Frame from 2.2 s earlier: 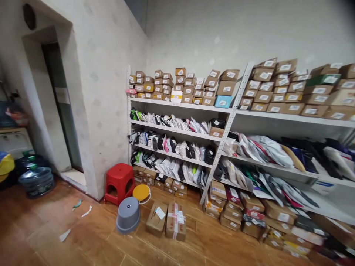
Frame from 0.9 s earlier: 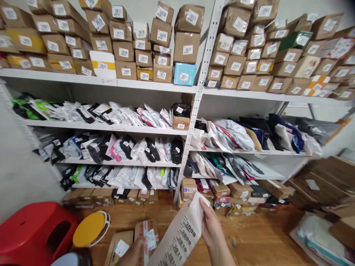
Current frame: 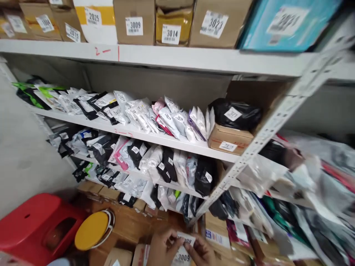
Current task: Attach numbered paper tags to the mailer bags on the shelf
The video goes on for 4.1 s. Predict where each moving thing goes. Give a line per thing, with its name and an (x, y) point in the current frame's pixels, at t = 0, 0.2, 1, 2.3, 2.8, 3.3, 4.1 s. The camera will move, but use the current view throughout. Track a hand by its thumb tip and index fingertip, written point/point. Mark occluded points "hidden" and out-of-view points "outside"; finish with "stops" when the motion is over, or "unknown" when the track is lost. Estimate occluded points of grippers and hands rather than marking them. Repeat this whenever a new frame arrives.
strip of numbered paper tags: (183, 254) (185, 222) (150, 212) (145, 211) (148, 207) (147, 205) (147, 203)
paper tag 3008: (186, 241) (185, 217) (150, 208) (146, 197) hidden hidden hidden
paper tag 3009: (183, 257) (184, 226) (150, 213) (146, 201) (149, 196) (150, 197) (152, 189)
paper tag 3010: hidden hidden hidden (145, 206) (149, 201) (149, 201) (150, 193)
paper tag 3011: hidden hidden hidden (145, 211) (148, 207) (146, 206) (148, 198)
paper tag 3012: hidden hidden hidden (143, 217) (148, 213) (145, 211) (147, 203)
left hand: (181, 237)/(178, 245) (178, 213)/(175, 222) (149, 198)/(151, 192) (146, 195)/(147, 194) (149, 190)/(149, 193) (151, 197)/(150, 197) (150, 189)/(149, 189)

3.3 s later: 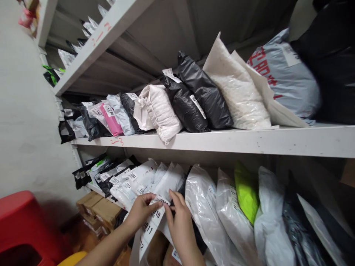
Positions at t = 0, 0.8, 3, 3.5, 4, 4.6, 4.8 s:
strip of numbered paper tags: (151, 228) (156, 227) hidden (164, 247) (177, 229) stops
paper tag 3009: (160, 202) (168, 189) hidden (167, 191) stops
paper tag 3010: (156, 214) (163, 198) hidden (170, 218) (181, 205) stops
paper tag 3011: (149, 229) (159, 210) hidden (165, 238) (178, 222) (178, 214) (178, 215)
paper tag 3012: (142, 245) (155, 226) hidden (160, 260) (167, 244) (173, 228) (174, 229)
left hand: (164, 202)/(160, 204) (163, 187)/(163, 190) unknown
right hand: (167, 204)/(166, 192) (168, 190)/(167, 188) (169, 202)/(162, 192) (187, 212)/(194, 196) (187, 207)/(184, 206) stops

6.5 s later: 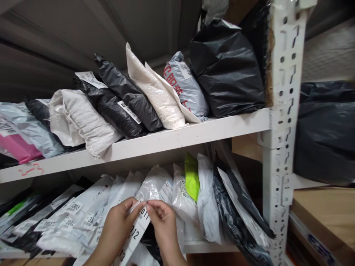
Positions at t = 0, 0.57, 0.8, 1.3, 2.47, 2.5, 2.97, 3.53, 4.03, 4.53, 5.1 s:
strip of numbered paper tags: (135, 235) (136, 248) (142, 249) (138, 259) outside outside (140, 257) (143, 258) (130, 264) (173, 258) (176, 240)
paper tag 3011: (143, 214) (140, 223) (145, 222) (142, 225) (146, 231) (147, 231) (149, 221) (149, 219) (150, 193) (148, 197) (148, 197)
paper tag 3012: (135, 234) (136, 247) (142, 247) (138, 251) (138, 264) (139, 262) (142, 249) (147, 245) (130, 246) (179, 233) (180, 186)
left hand: (145, 201)/(138, 215) (142, 212)/(140, 224) (143, 231)/(145, 226) (141, 232)/(136, 244) (134, 233)/(140, 235) (136, 231)/(142, 236) (145, 215)/(145, 223) (148, 217)/(142, 230) (129, 246)/(126, 253) (168, 225)/(170, 245) (177, 192)/(182, 197)
right hand: (146, 205)/(146, 204) (142, 215)/(144, 213) (148, 212)/(149, 211) (144, 222)/(145, 216) (140, 233)/(143, 226) (141, 232)/(143, 225) (148, 222)/(151, 216) (153, 217)/(152, 220) (152, 195)/(150, 188) (177, 237)/(175, 229) (182, 204)/(179, 208)

